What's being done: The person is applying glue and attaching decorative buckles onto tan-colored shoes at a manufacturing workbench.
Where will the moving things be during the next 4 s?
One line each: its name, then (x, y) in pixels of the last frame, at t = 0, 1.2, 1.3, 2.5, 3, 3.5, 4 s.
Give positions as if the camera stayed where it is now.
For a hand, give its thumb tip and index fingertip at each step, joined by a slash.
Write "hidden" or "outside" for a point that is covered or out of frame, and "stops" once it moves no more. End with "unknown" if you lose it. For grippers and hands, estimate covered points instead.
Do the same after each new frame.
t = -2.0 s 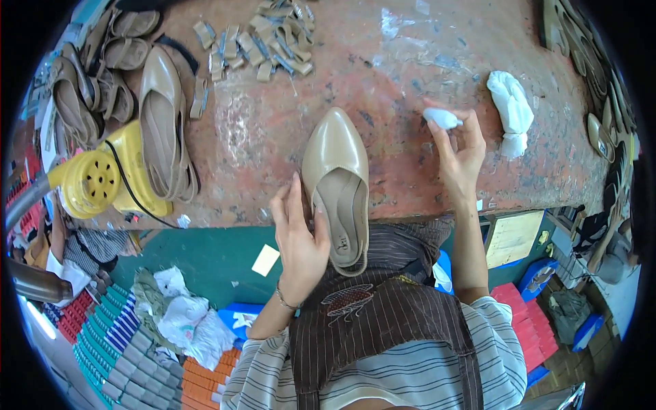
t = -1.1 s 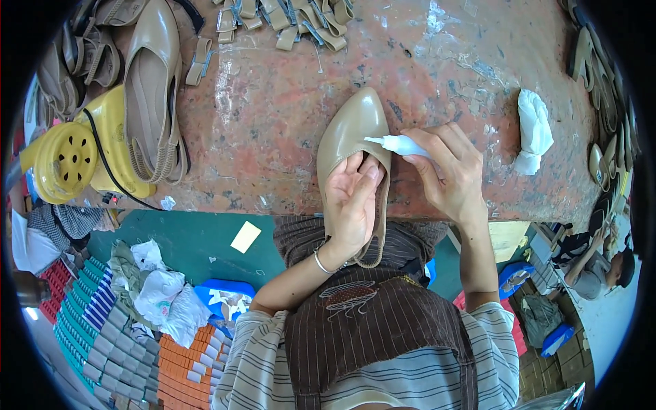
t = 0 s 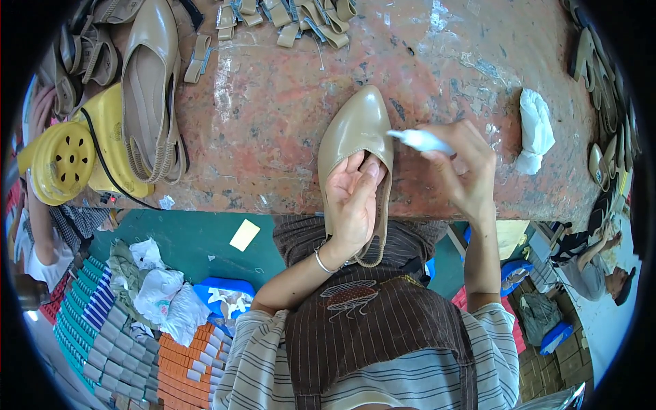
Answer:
tan pointed slingback shoe: (356, 160) (356, 163) (357, 164) (365, 185) (92, 28) hidden hidden
small white glue bottle: (422, 141) (488, 103) stops
tan bow buckle with silver trim: hidden (394, 84) (391, 100) (374, 168) (85, 17) hidden hidden
left hand: (373, 167)/(368, 141) (368, 162)/(367, 163) (368, 161)/(367, 162) (364, 170)/(379, 166) unknown
right hand: (429, 148)/(429, 134) (409, 79)/(399, 66) (409, 99)/(399, 84) (445, 138)/(439, 140) (426, 148)/(427, 151) (467, 143)/(481, 140) (467, 106)/(480, 101)

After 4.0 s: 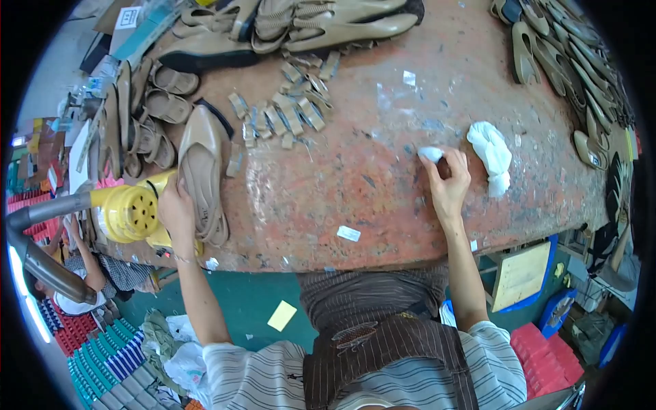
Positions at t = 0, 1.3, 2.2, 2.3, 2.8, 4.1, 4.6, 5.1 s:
tan pointed slingback shoe: (202, 167) (361, 230) (360, 230) (361, 230) (362, 231) (361, 231) (359, 233) (307, 225)
small white glue bottle: (432, 154) (384, 212) (388, 210) (391, 210) (442, 165) stops
tan bow buckle with silver trim: hidden hidden hidden hidden hidden (361, 205) (360, 204) (298, 222)
left hand: (183, 183)/(176, 181) (367, 231)/(361, 207) (366, 231)/(362, 209) (365, 231)/(362, 210) (364, 232)/(363, 212) (357, 222)/(363, 206) (358, 210)/(363, 203) (286, 226)/(285, 208)
right hand: (426, 161)/(435, 153) (391, 219)/(391, 203) (394, 217)/(394, 204) (397, 216)/(396, 202) (443, 173)/(454, 160) (373, 198)/(370, 198) (373, 201)/(380, 198) (406, 208)/(405, 208)

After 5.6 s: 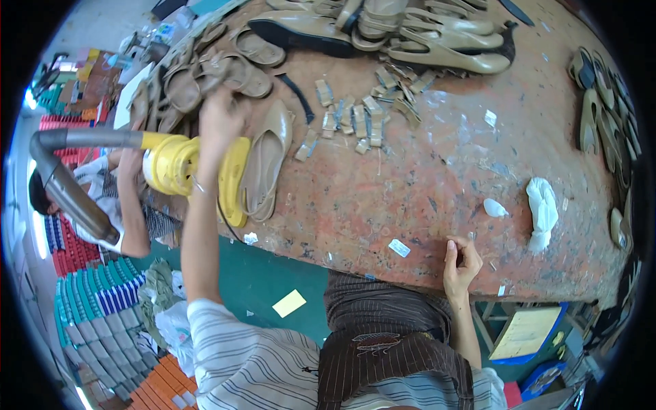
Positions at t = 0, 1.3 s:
tan pointed slingback shoe: (266, 157) (404, 256)
small white glue bottle: (495, 208) (449, 253)
left hand: (245, 103)/(234, 85) (415, 260)/(421, 242)
right hand: (452, 243)/(452, 242) (443, 259)/(452, 243)

